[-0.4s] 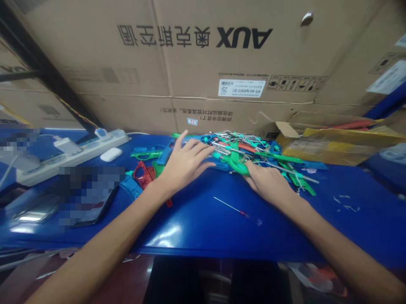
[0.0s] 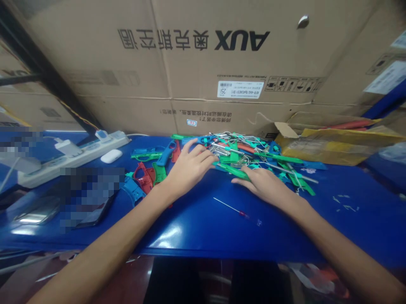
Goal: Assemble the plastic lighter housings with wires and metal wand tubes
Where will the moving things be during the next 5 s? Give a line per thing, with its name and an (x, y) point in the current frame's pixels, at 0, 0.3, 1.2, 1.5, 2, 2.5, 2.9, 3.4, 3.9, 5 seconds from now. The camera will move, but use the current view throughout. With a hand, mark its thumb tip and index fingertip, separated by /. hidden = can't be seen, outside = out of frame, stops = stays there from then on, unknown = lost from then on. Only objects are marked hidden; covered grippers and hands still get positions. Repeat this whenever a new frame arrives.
green utility lighter with metal wand: (233, 171) (234, 171) (232, 179) (234, 180) (236, 182) (248, 162) (237, 158) (248, 158) (247, 164) (294, 238)
left hand: (216, 164)/(217, 161) (220, 172)/(219, 159) (226, 180)/(226, 174) (226, 179)/(228, 175) (229, 182)/(229, 178) (241, 182)/(234, 154) (247, 178)/(245, 180) (235, 176)/(236, 169) (233, 178)/(240, 167) (282, 268)/(284, 245)
right hand: (232, 181)/(241, 176) (238, 179)/(242, 177) (234, 185)/(238, 182) (235, 185)/(239, 183) (235, 187)/(239, 187) (244, 160)/(232, 164) (241, 163)/(234, 145) (255, 154)/(249, 150) (252, 159)/(248, 158) (356, 156)/(351, 209)

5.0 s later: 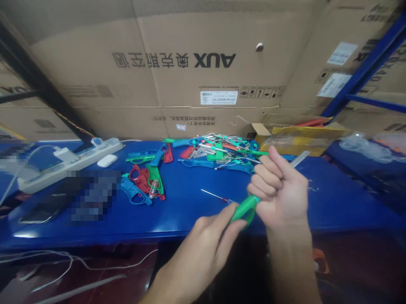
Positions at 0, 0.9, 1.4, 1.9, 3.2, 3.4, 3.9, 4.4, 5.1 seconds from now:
green utility lighter with metal wand: (250, 203) (192, 171) (196, 174) (193, 175) (183, 172) (183, 170) (165, 176) (182, 194) (204, 205)
left hand: (244, 227)/(249, 214) (197, 182)/(199, 184) (197, 179)/(204, 178) (189, 178)/(200, 180) (182, 181)/(197, 191) (181, 182)/(195, 190) (174, 184)/(186, 178) (194, 192)/(187, 183) (200, 218)/(203, 208)
right hand: (273, 142)/(283, 178) (322, 194)/(326, 194) (318, 190)/(317, 188) unknown

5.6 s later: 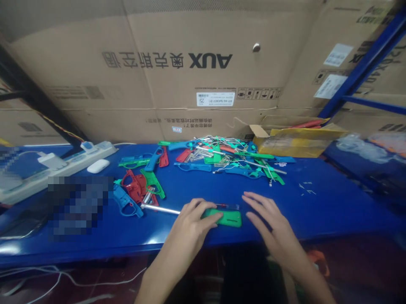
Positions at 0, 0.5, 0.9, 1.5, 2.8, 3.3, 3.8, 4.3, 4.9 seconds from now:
green utility lighter with metal wand: (208, 216) (201, 220) (211, 217) (211, 217) (213, 218) (212, 218) (214, 219) (215, 223) (215, 227)
small screwdriver with clear and red handle: (221, 206) (236, 188) (264, 199) (255, 200) (258, 198) (254, 200) (261, 195) (259, 201) (257, 201)
left hand: (217, 222)/(227, 218) (207, 226)/(220, 215) (220, 225)/(228, 215) (220, 226)/(229, 216) (218, 225)/(228, 217) (218, 225)/(228, 217) (218, 224)/(228, 215) (214, 227)/(225, 212) (214, 226)/(228, 211)
right hand: (247, 214)/(238, 199) (241, 192)/(241, 190) (269, 193)/(279, 180) (261, 196)/(267, 179) (253, 195)/(251, 184) (258, 191)/(254, 181) (252, 192)/(257, 182) (260, 193)/(251, 179) (247, 193)/(242, 184)

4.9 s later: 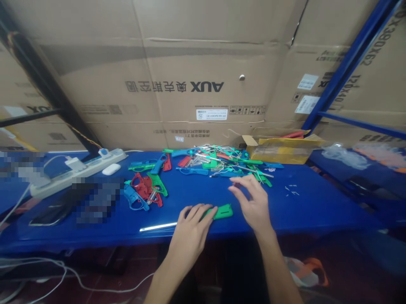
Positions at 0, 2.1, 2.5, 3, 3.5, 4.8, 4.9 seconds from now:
green utility lighter with metal wand: (208, 215) (196, 219) (205, 214) stops
small screwdriver with clear and red handle: (238, 191) (226, 203) (225, 191) (226, 193) (224, 182) (239, 182) (239, 177)
right hand: (233, 187)/(230, 181) (233, 190)/(230, 186) (236, 190)/(231, 178) (238, 193)/(229, 186) (235, 190)/(228, 183) (254, 183)/(260, 182) (258, 184)/(261, 183)

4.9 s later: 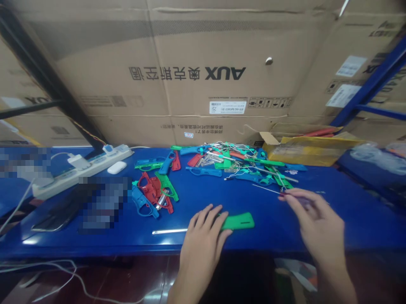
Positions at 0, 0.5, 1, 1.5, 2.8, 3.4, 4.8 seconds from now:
green utility lighter with metal wand: (225, 223) (227, 225) (245, 191) (234, 191) (309, 138) (287, 173) (268, 189)
small screwdriver with clear and red handle: (281, 193) (264, 199) stops
left hand: (230, 229)/(230, 214) (231, 229)/(231, 211) (226, 217)/(224, 196) (229, 219)/(227, 202) stops
right hand: (291, 196)/(293, 193) (241, 226)/(235, 210) (243, 197)/(248, 213) (239, 198)/(239, 201) (312, 149)/(312, 153) (290, 182)/(295, 188) (271, 195)/(270, 186)

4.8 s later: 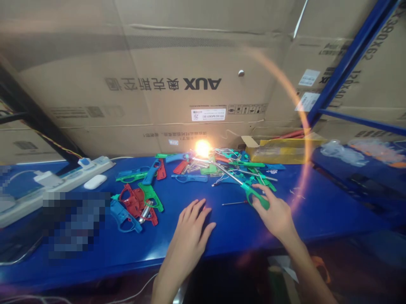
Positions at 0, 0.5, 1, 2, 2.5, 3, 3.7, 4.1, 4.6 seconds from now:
green utility lighter with metal wand: (249, 191) (255, 187) (255, 184) (247, 198) (260, 177) hidden hidden hidden hidden
left hand: (212, 222)/(213, 210) (212, 223)/(213, 211) (211, 223)/(212, 211) (211, 224)/(212, 210) (211, 222)/(213, 210) (213, 222)/(213, 210) (179, 142)/(177, 147) (152, 146)/(149, 153) (152, 158)/(154, 154)
right hand: (252, 196)/(252, 187) (255, 193)/(256, 186) (256, 191)/(256, 189) (248, 202)/(250, 207) (267, 181)/(263, 178) unknown

